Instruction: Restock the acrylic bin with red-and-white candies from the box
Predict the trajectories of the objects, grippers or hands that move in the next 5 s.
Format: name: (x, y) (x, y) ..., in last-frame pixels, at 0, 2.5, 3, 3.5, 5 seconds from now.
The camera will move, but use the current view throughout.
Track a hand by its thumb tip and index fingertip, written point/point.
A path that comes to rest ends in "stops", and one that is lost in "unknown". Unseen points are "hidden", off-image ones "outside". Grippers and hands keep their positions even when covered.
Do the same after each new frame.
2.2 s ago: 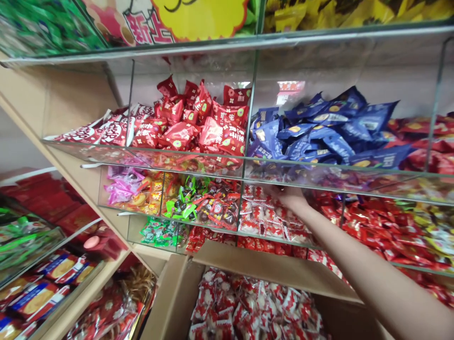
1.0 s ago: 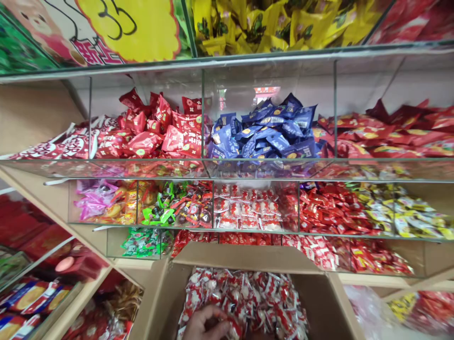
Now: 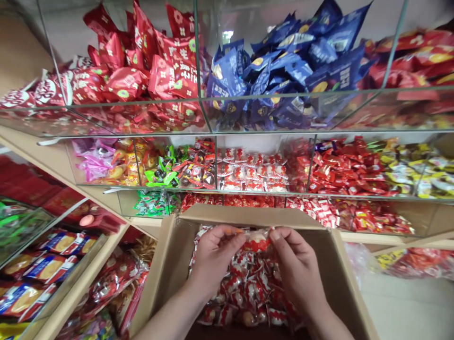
right hand: (272, 233)/(270, 240) (253, 175)/(246, 170) unknown

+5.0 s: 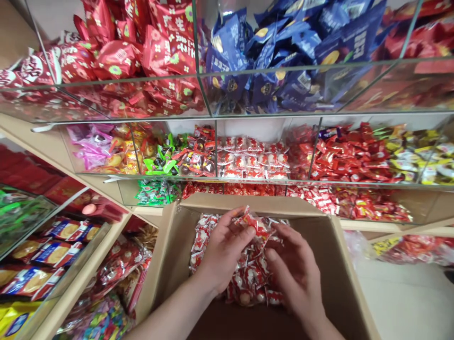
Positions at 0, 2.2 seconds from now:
left hand: (254, 228)/(248, 210) (244, 216)/(256, 208)
right hand: (271, 252)/(273, 233) (262, 141)/(260, 139)

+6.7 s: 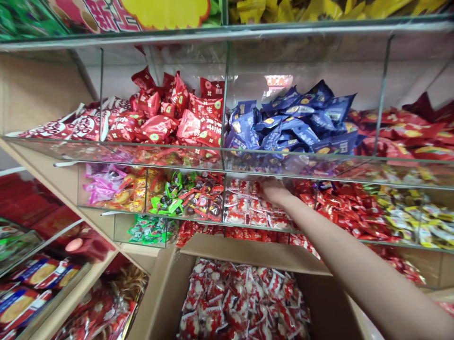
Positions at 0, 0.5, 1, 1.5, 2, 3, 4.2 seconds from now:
red-and-white wrapped candy: hidden hidden hidden (274, 301) (283, 289) (273, 259) hidden
right hand: (259, 195)/(257, 184) (262, 211)/(255, 202) outside (283, 324)/(284, 309) (312, 311)/(306, 288) (280, 287)/(277, 263) (279, 193)/(278, 188)

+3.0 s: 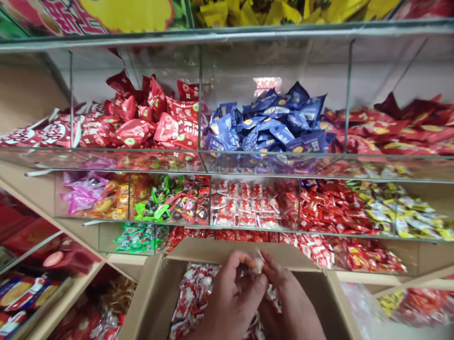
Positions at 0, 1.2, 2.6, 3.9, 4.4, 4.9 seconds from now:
left hand: (264, 278)/(258, 272) (234, 205)/(238, 187) (250, 198)/(250, 188) (245, 199)/(245, 195) outside (252, 305)/(255, 286)
right hand: (265, 293)/(262, 268) (266, 195)/(265, 190) (257, 191)/(260, 187) (279, 330)/(262, 304) (275, 303)/(266, 299) (256, 322)/(250, 293)

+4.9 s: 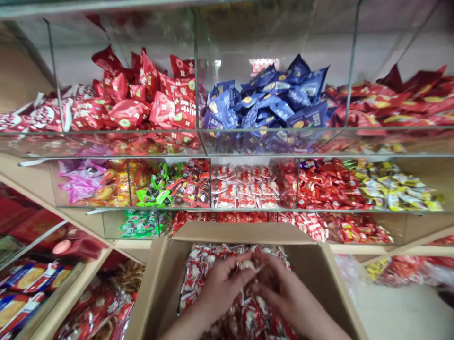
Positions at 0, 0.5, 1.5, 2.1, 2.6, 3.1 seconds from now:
red-and-white wrapped candy: (248, 267) (259, 252) (259, 259) (267, 242) hidden hidden
red-and-white wrapped candy: hidden hidden hidden (284, 275) (291, 241) (289, 242)
left hand: (253, 268)/(255, 254) (253, 245)/(258, 247) (249, 247)/(250, 245) (261, 254)/(255, 263) (258, 199)/(259, 203) (251, 178)/(247, 174)
right hand: (257, 282)/(251, 260) (272, 246)/(267, 251) (272, 258)/(270, 266) (271, 267)/(274, 248) (295, 254)/(295, 239) (295, 250)/(293, 238)

